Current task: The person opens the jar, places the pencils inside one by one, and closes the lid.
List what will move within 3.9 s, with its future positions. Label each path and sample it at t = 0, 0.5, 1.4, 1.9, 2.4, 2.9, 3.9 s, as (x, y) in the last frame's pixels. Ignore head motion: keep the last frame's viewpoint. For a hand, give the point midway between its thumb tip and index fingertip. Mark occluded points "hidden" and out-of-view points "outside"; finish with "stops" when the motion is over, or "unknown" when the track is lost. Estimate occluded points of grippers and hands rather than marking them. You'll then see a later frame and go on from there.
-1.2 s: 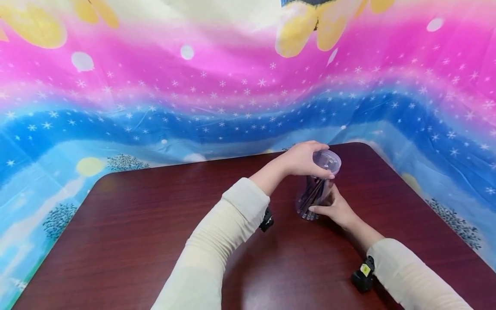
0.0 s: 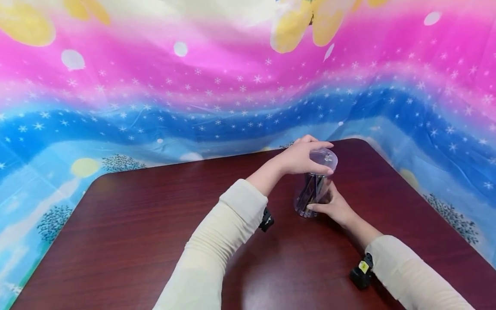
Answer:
left hand: (337, 159) (329, 159) (324, 154) (327, 156) (322, 155) (320, 153) (319, 157)

